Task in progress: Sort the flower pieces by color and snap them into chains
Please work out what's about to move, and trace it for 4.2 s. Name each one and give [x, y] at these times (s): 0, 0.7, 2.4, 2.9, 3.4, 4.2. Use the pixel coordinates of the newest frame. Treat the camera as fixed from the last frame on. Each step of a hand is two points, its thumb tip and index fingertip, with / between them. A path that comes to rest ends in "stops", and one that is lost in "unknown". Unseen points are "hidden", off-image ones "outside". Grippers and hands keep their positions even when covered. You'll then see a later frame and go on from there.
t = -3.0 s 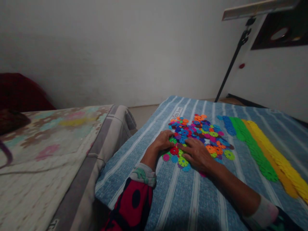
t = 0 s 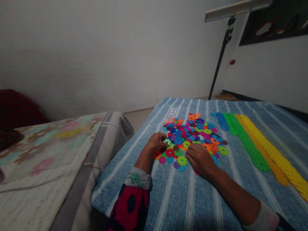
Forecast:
green flower piece: hidden hidden hidden [169, 143] [173, 142] [230, 153]
right hand: [186, 153]/[187, 158] [189, 148]/[185, 146] [253, 156]/[253, 163] [225, 159]/[228, 166] [210, 158]/[210, 163] [238, 152]/[237, 159]

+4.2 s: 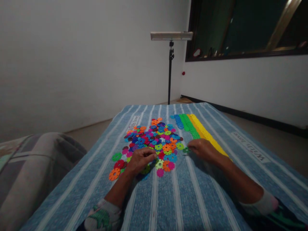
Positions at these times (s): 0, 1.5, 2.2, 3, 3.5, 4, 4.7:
green flower piece: [117, 157] [118, 159] [142, 148] [168, 158] [205, 149] [204, 151] hidden
left hand: [158, 156]/[156, 158] [116, 162]/[115, 161] [142, 150]/[138, 151] [165, 162]/[165, 164] [163, 160]/[163, 164] [186, 161]/[187, 154] unknown
right hand: [190, 148]/[191, 154] [186, 156]/[187, 162] [173, 156]/[171, 156] [174, 160]/[173, 162] [209, 151]/[207, 154] [205, 155]/[202, 153] [195, 142]/[192, 134]

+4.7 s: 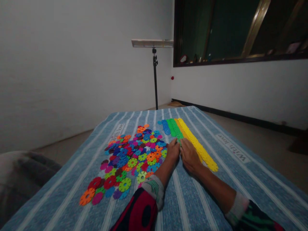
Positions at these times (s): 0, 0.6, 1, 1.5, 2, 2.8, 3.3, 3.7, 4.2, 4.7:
right hand: [182, 149]/[179, 141] [180, 151]/[178, 143] [181, 151]/[178, 143] [181, 150]/[177, 144] [180, 148]/[177, 143] [180, 147]/[176, 141] [180, 147]/[176, 141] [178, 147]/[175, 144] [173, 155]/[168, 154] [173, 156]/[170, 155]

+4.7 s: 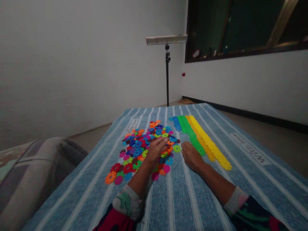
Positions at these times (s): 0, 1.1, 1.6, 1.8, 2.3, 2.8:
green flower piece: hidden [140, 167] [141, 167] [140, 167] [144, 156] [166, 164]
left hand: [169, 138]/[170, 139] [134, 171]/[136, 172] [137, 172]/[136, 171] [137, 172]/[133, 173] [143, 155]/[142, 158] [167, 164]/[166, 168]
right hand: [182, 150]/[180, 150] [183, 154]/[181, 153] [183, 154]/[181, 153] [184, 154]/[181, 153] [177, 155]/[173, 154] [168, 162]/[165, 166]

